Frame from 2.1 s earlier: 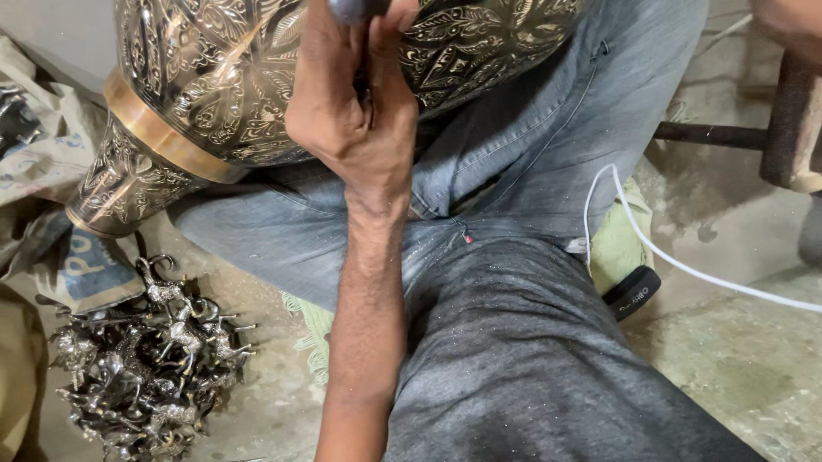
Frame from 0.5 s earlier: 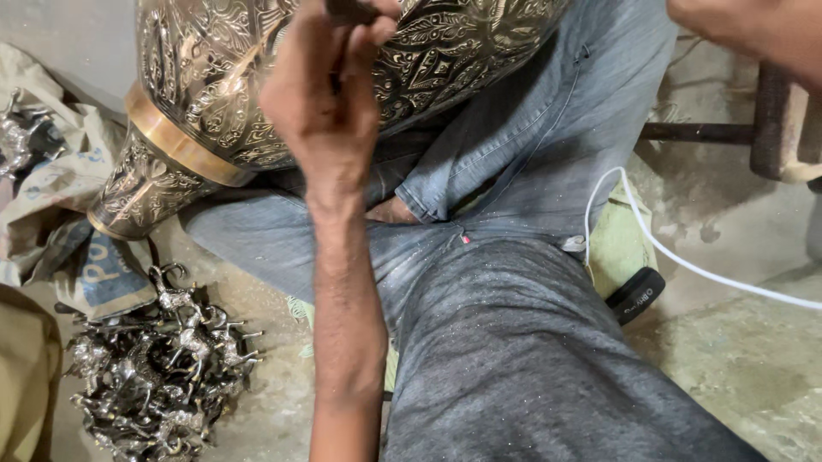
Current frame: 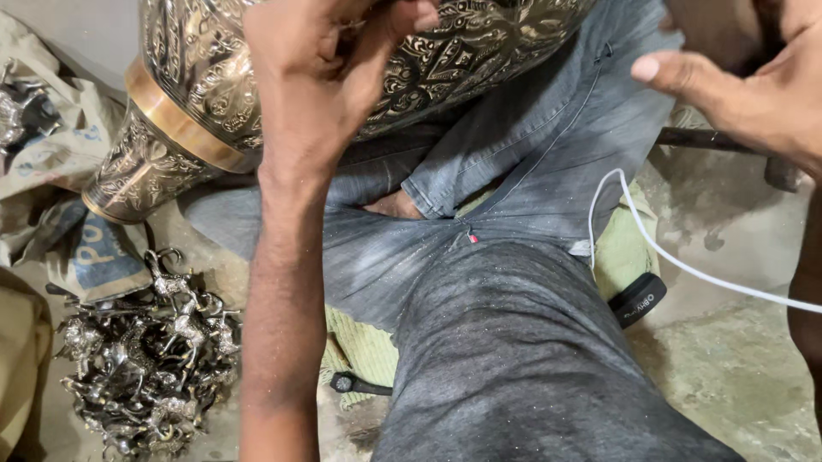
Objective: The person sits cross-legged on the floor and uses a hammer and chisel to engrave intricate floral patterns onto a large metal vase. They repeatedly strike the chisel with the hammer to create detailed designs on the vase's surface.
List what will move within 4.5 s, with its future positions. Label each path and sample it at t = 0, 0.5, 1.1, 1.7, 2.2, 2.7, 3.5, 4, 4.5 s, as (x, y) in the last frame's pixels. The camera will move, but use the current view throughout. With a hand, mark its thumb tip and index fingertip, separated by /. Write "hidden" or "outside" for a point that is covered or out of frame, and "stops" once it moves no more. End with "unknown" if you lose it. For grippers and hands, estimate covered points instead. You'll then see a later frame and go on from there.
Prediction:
metal chisel: (349, 33) outside outside outside outside outside outside outside outside
wooden mallet stick: (713, 28) (680, 33) (733, 12) outside outside outside outside outside outside
left hand: (411, 11)/outside outside outside outside outside outside outside outside outside
right hand: (662, 73)/(691, 49) (643, 90)/(681, 50) (667, 63)/(697, 51) (693, 52)/(705, 54) (682, 18)/outside (669, 45)/(703, 4) (671, 39)/(702, 24) (700, 29)/(739, 20) (649, 80)/(692, 18)

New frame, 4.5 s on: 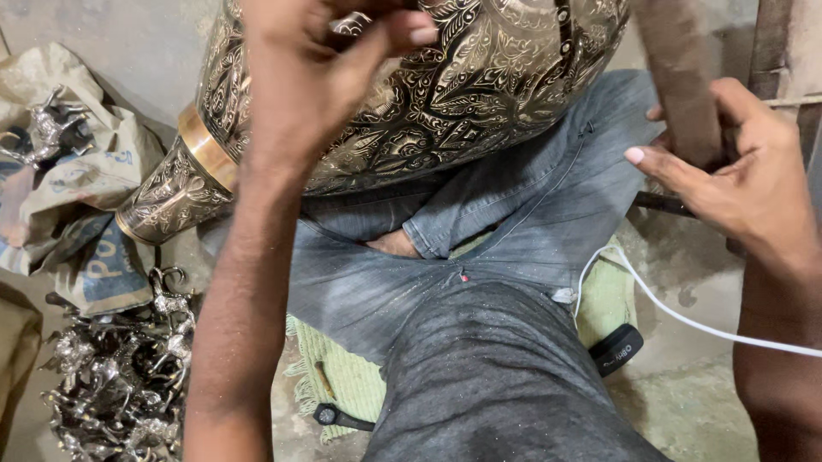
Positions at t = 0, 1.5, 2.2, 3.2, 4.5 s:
metal chisel: (344, 36) (529, 41) (534, 58) (513, 77) (531, 49)
wooden mallet stick: (678, 74) (734, 85) (750, 100) (605, 82) (659, 75)
left hand: (424, 18)/(429, 9) (459, 58)/(519, 23) (486, 61)/(532, 34) (497, 85)/(541, 55) (505, 66)/(543, 35)
right hand: (634, 155)/(666, 114) (656, 137)/(668, 139) (654, 136)/(673, 134) (639, 124)/(661, 120) (672, 150)/(698, 141)

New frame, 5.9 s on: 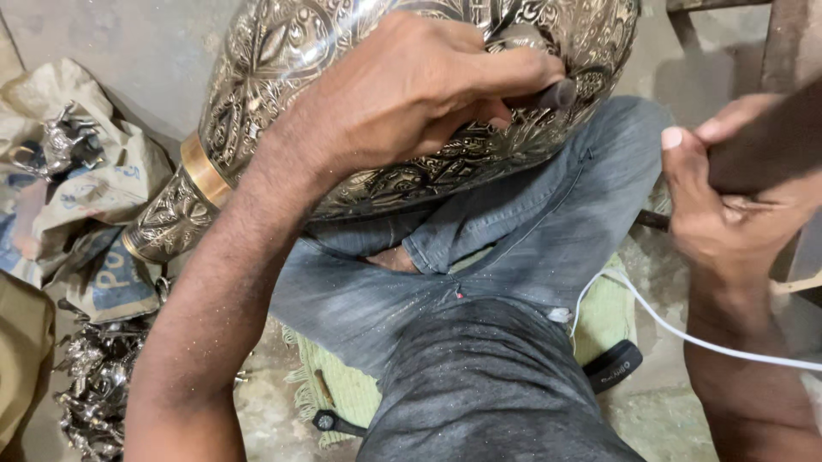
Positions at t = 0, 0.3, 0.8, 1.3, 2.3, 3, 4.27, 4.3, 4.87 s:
metal chisel: (542, 96) (536, 98) (536, 107) (536, 94) (535, 64) (452, 145) (455, 147) (456, 146) hidden
wooden mallet stick: (773, 144) (724, 111) (730, 120) (648, 102) (691, 92) (633, 156) (638, 97) (687, 103) (693, 120)
left hand: (508, 98)/(544, 71) (497, 92)/(548, 72) (485, 98)/(551, 81) outside (531, 94)/(549, 38) (457, 155)/(463, 130) (462, 151)/(460, 140) (462, 150)/(460, 139) (456, 148)/(463, 148)
right hand: (679, 147)/(705, 141) (662, 142)/(682, 147) (694, 140)/(711, 131) (698, 170)/(717, 149) (639, 208)/(649, 194) (599, 228)/(634, 210) (679, 157)/(683, 131) (691, 147)/(685, 125) (727, 142)/(660, 138)

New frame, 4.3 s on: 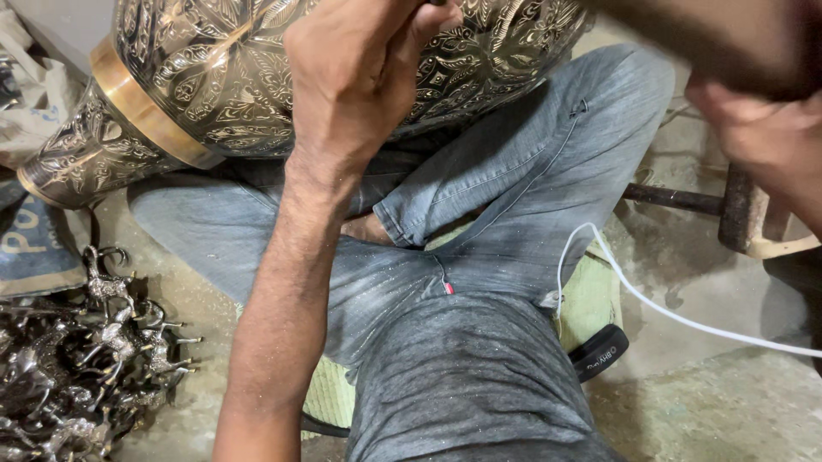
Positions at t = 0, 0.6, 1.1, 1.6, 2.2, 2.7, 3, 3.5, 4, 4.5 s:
metal chisel: (430, 5) hidden hidden hidden (479, 1) (489, 7) (494, 8) (502, 18) (504, 20) (502, 37)
wooden mallet stick: (706, 36) (721, 46) (701, 52) (706, 59) (751, 45) (636, 38) (743, 48) (656, 52) (737, 64) (688, 76)
left hand: (440, 15)/outside (431, 14)/(441, 5) (424, 17)/(443, 2) (438, 26)/(440, 9) (443, 35)/outside (444, 37)/outside (447, 35)/outside (450, 45)/(479, 2) (451, 50)/(487, 7) (456, 49)/(504, 9)
right hand: (708, 93)/(704, 62) (761, 71)/(678, 73) (653, 105)/(664, 80) (646, 87)/(659, 58) (668, 84)/(674, 51) (655, 84)/(659, 48) (646, 86)/(661, 76) (639, 78)/(658, 80) (625, 100)/(645, 88) (626, 100)/(655, 87)

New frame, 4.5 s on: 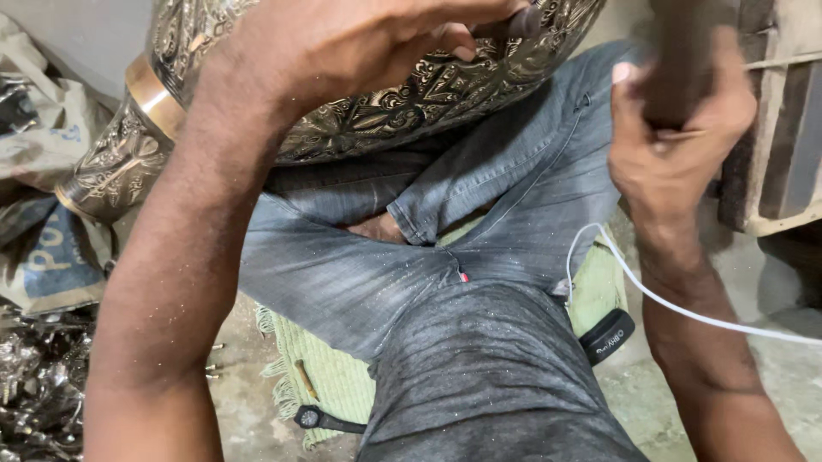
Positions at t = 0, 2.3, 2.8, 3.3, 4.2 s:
metal chisel: (506, 26) hidden hidden hidden (541, 65)
wooden mallet stick: (681, 58) (624, 114) (603, 111) (699, 149) (607, 108)
right hand: (623, 83)/(650, 69) (584, 171)/(607, 162) (576, 168)/(587, 176) (591, 154)/(611, 157) (569, 145)/(587, 164)

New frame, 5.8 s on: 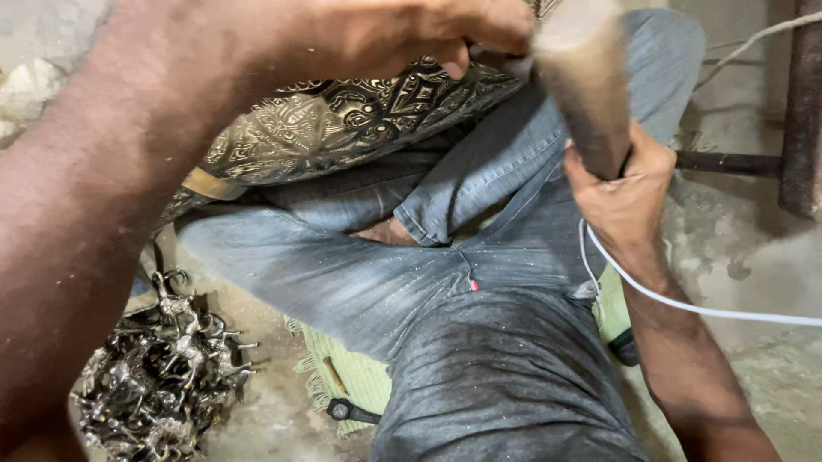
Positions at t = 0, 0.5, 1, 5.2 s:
wooden mallet stick: (584, 83) (663, 71) (706, 54) (726, 79)
left hand: (456, 24)/(436, 21) (422, 13)/(428, 11) (393, 15)/(380, 32) unknown
right hand: (572, 137)/(591, 148) (615, 127)/(646, 102) (661, 93)/(676, 74) (646, 106)/(664, 104)

